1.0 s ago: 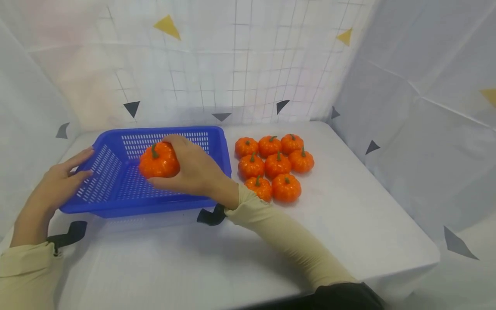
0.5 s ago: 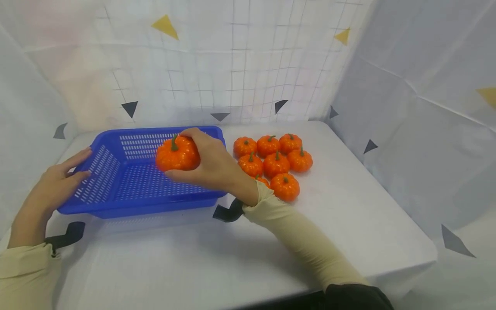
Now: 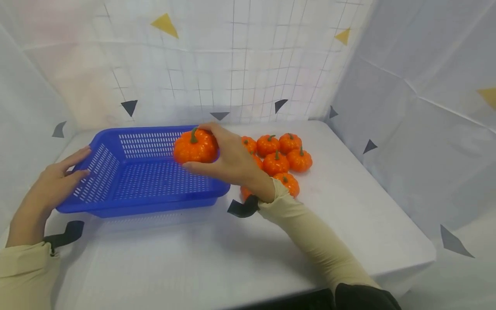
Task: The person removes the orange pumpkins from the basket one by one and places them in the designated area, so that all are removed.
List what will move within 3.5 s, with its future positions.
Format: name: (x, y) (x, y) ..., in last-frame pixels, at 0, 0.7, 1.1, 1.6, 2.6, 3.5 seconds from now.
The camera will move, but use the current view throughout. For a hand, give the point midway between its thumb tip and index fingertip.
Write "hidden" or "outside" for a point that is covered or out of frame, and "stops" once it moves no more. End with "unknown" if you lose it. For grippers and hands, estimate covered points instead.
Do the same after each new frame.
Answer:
small orange pumpkin: (195, 148) (230, 147) (249, 146) (270, 151) (300, 162) (310, 174)
right hand: (195, 148) (230, 146) (251, 144) (272, 149) (303, 159) (314, 171)

